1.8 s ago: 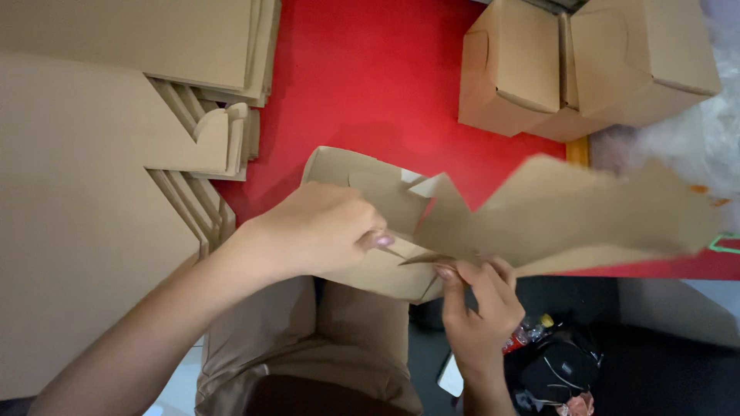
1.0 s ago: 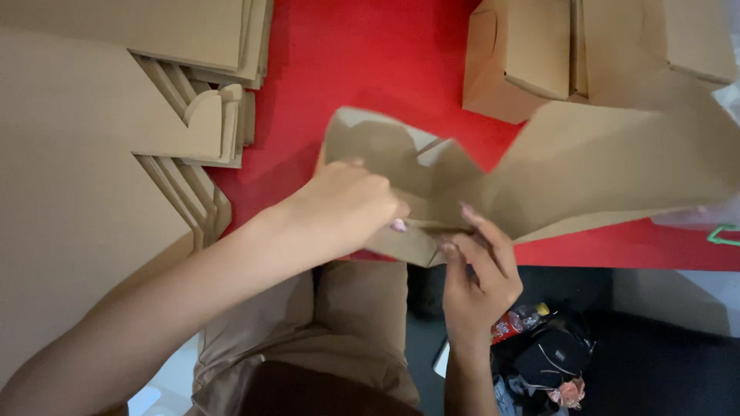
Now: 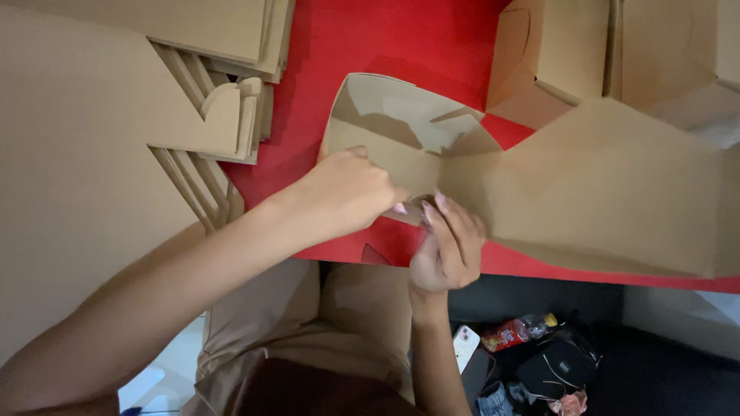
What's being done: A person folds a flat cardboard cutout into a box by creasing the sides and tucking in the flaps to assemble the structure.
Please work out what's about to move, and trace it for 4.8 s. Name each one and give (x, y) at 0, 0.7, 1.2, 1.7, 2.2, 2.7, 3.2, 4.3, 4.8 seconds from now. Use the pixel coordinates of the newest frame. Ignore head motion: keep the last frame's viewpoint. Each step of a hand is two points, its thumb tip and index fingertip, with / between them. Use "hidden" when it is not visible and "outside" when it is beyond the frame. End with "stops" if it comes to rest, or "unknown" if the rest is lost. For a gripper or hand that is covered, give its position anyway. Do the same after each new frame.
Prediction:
brown cardboard box: (457, 171) (453, 156) (462, 154) (466, 140) (437, 160) (385, 281) (450, 259) (429, 252) (427, 244)
left hand: (389, 201)/(373, 210) (411, 195)/(413, 183) (400, 175)/(396, 175) (401, 158)/(405, 163) (372, 209)/(375, 214) (391, 311)/(395, 331) (376, 301)/(386, 312) (392, 233)/(436, 211) (412, 244)/(418, 228)
right hand: (432, 206)/(426, 210) (445, 186)/(438, 195) (446, 190)/(438, 191) (429, 173)/(435, 158) (521, 356)/(474, 338) (505, 157)/(402, 157) (557, 266)/(533, 251) (518, 259)/(525, 260) (519, 254)/(476, 226)

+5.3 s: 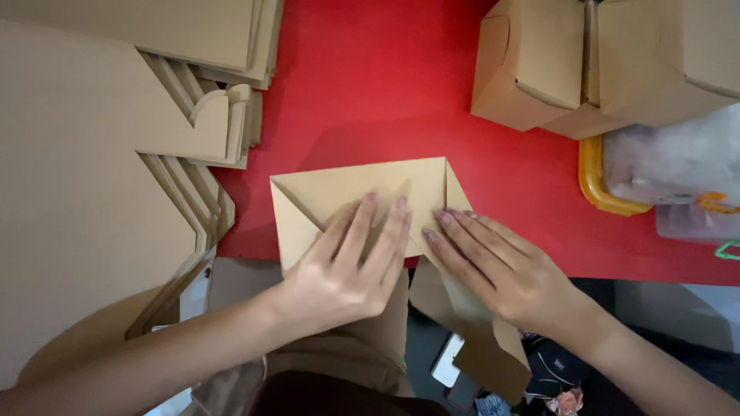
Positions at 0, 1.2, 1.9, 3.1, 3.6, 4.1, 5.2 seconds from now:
brown cardboard box: (393, 225) (386, 215) (381, 211) (388, 195) (392, 201) (361, 199) (355, 157)
left hand: (392, 240)/(403, 216) (363, 256)/(369, 155) (384, 253)/(378, 156) (406, 243)/(361, 155) (416, 260)/(376, 166) (396, 270)/(332, 146) (321, 205)/(330, 145)
right hand: (461, 260)/(429, 232) (425, 260)/(407, 198) (414, 244)/(418, 169) (468, 302)/(432, 239) (443, 278)/(451, 234) (383, 312)/(411, 227) (401, 191)/(429, 133)

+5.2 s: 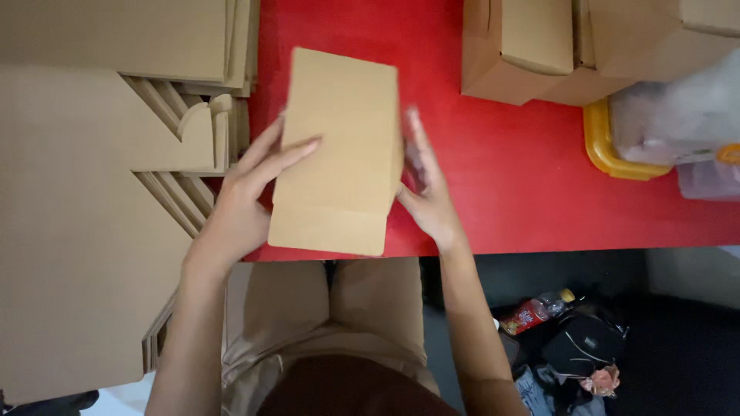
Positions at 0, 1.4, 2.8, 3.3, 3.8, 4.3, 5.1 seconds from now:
brown cardboard box: (339, 153) (401, 204) (406, 208) (416, 194) (429, 192) stops
left hand: (312, 204)/(310, 144) (370, 195)/(356, 107) (381, 186)/(369, 102) (395, 165)/(398, 97) (405, 205)/(407, 108) (403, 202)/(419, 100) (398, 214)/(417, 104)
right hand: (390, 181)/(413, 120) (328, 177)/(325, 87) (360, 169)/(333, 115) (433, 252)/(429, 161) (446, 205)/(454, 154) (445, 204)/(461, 149) (465, 184)/(468, 149)

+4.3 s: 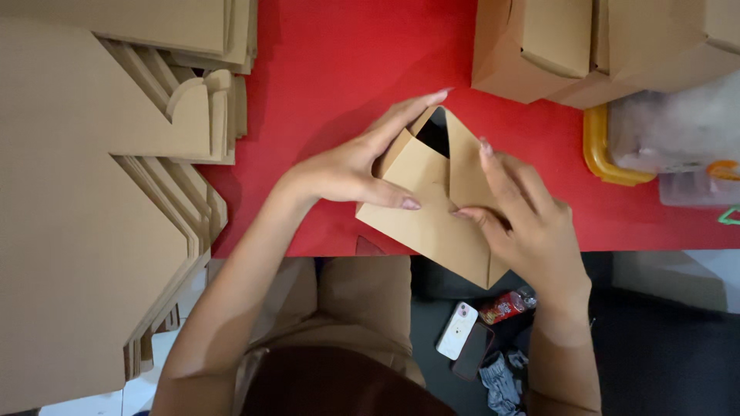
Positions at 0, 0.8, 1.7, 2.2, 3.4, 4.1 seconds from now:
brown cardboard box: (442, 194) (442, 199) (439, 221) (435, 214) (438, 223) (431, 214)
left hand: (421, 207)/(444, 97) (413, 218)/(441, 101) (399, 293)/(419, 216) (408, 288)/(423, 187) (409, 303)/(402, 160) (393, 275)/(388, 168)
right hand: (459, 208)/(484, 153) (482, 189)/(490, 154) (452, 278)/(419, 180) (444, 282)/(410, 175) (418, 298)/(401, 181) (399, 223)/(398, 140)

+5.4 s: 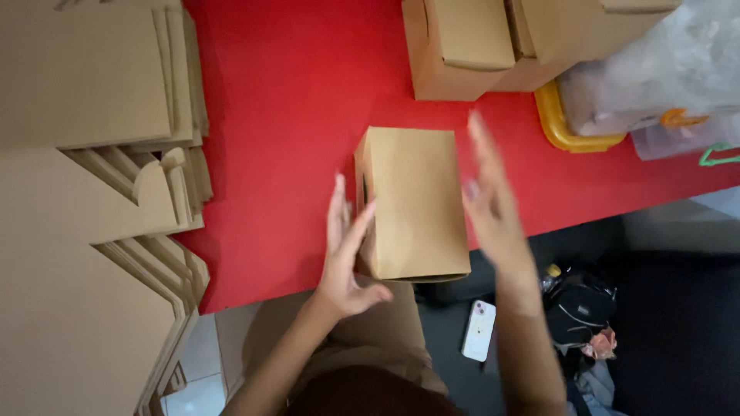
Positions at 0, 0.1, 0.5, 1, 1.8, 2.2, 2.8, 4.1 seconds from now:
brown cardboard box: (414, 203) (415, 208) (410, 207) (409, 209) (381, 196) (390, 213) (374, 243) outside
left hand: (398, 290)/(373, 200) (375, 243)/(353, 173) (399, 206)/(359, 150) (386, 198)/(356, 152) (343, 187)/(307, 153) (368, 202)/(316, 165) (315, 237)/(330, 244) (459, 49)/(441, 20)
right hand: (460, 179)/(461, 125) (461, 201)/(460, 159) (437, 211)/(444, 186) (440, 197)/(447, 166) (435, 170)/(429, 152) (435, 184)/(429, 169) (397, 292)/(454, 168) (479, 67)/(540, 7)

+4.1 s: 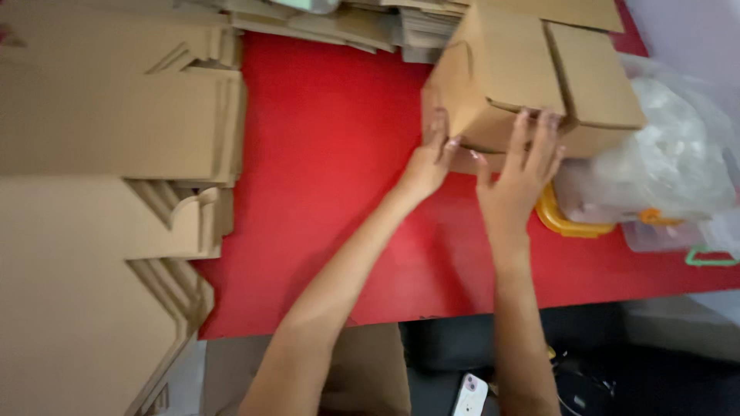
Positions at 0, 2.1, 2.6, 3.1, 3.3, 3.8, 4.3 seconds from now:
left hand: (460, 134)/(448, 109) outside/(292, 413) outside (27, 219)/outside (11, 212)/outside outside outside
right hand: (475, 151)/(525, 113) (169, 179)/(173, 144) (148, 216)/(156, 192) (200, 259)/(183, 207) (202, 258)/(185, 211) (221, 264)/(200, 204) (203, 262)/(187, 213)

